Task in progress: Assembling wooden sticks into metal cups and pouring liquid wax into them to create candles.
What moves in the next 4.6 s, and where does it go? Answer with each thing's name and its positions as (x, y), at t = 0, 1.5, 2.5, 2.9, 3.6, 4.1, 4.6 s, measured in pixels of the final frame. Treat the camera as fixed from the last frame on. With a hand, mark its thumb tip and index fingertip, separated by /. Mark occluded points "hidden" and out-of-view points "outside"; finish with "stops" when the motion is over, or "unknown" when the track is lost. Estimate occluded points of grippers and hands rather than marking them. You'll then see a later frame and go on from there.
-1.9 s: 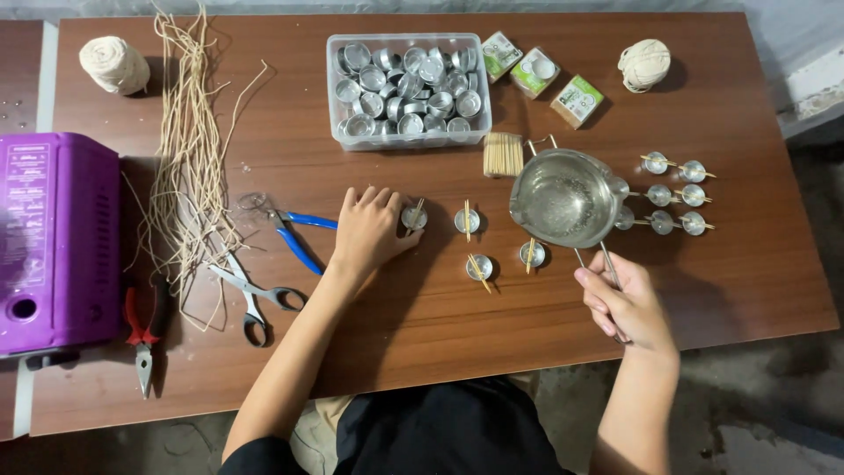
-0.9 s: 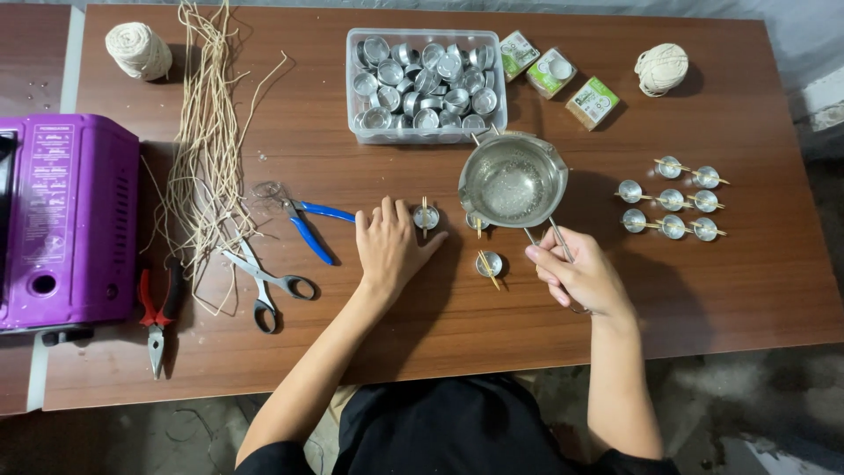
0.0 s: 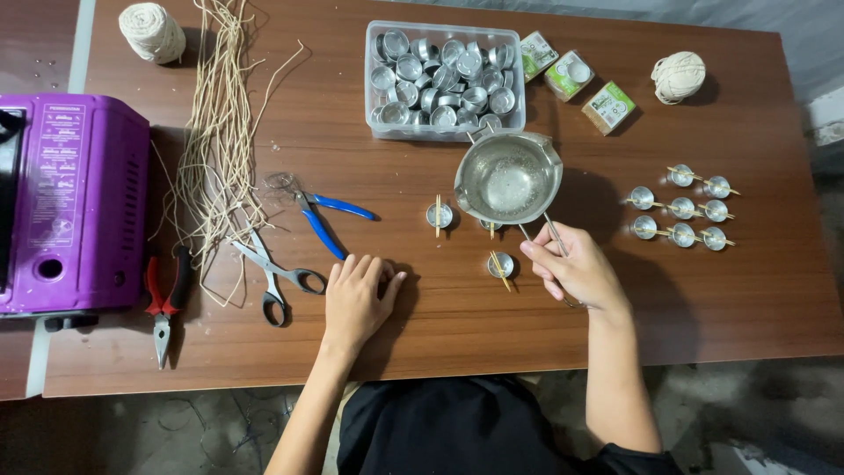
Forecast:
steel wax pouring pot: (509, 178) (499, 174) (503, 175) (506, 174) (507, 176) (522, 176) (549, 179)
right hand: (525, 249)/(530, 256) (514, 242)/(521, 249) (519, 244)/(524, 252) (520, 243)/(525, 252) (522, 245)/(528, 253) (540, 245)/(545, 256) (567, 249)/(571, 263)

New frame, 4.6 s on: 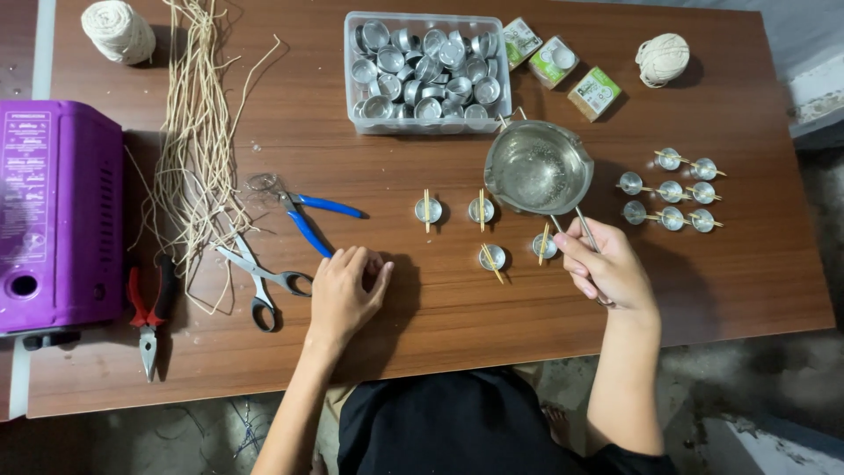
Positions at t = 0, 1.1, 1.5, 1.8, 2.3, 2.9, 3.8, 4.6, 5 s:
steel wax pouring pot: (538, 168) (718, 239) (755, 259) (752, 257) (714, 233) (709, 228) (687, 215) (665, 202) (665, 199)
small metal cup with wooden sticks: (630, 183) (630, 183) (630, 181) (625, 178) (569, 192) (564, 191) (556, 196) stops
left hand: (388, 268)/(375, 270) (596, 187)/(608, 142) (615, 201)/(629, 168) (615, 198)/(623, 169) (564, 203)/(559, 168) (565, 207)/(551, 173) (559, 212)/(560, 187) (554, 216)/(555, 185) (554, 215)/(553, 182)
right hand: (559, 237)/(564, 251) (709, 313)/(705, 326) (736, 327)/(730, 341) (735, 324)/(729, 338) (703, 303)/(700, 315) (696, 297)/(694, 309) (678, 286)/(678, 296) (659, 274)/(660, 284) (656, 268)/(657, 281)

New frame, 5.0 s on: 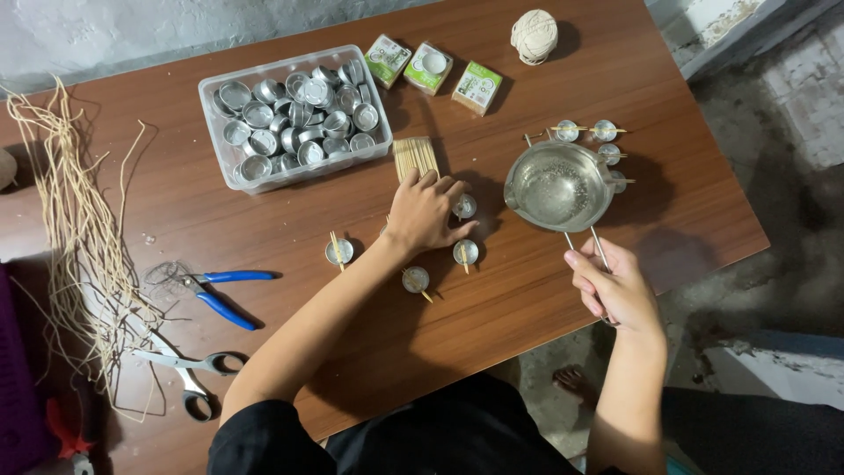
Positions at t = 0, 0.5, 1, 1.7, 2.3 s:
steel wax pouring pot: (559, 186) (537, 192) (536, 192) (532, 186) (529, 185)
left hand: (470, 224)/(460, 191) (392, 259)/(377, 263) (318, 305)/(305, 317) (332, 310)/(316, 316) (333, 309)/(316, 318)
right hand: (569, 256)/(575, 267) (547, 258)/(552, 269) (544, 258)/(550, 267) (539, 252)/(544, 262) (537, 250)/(543, 260)

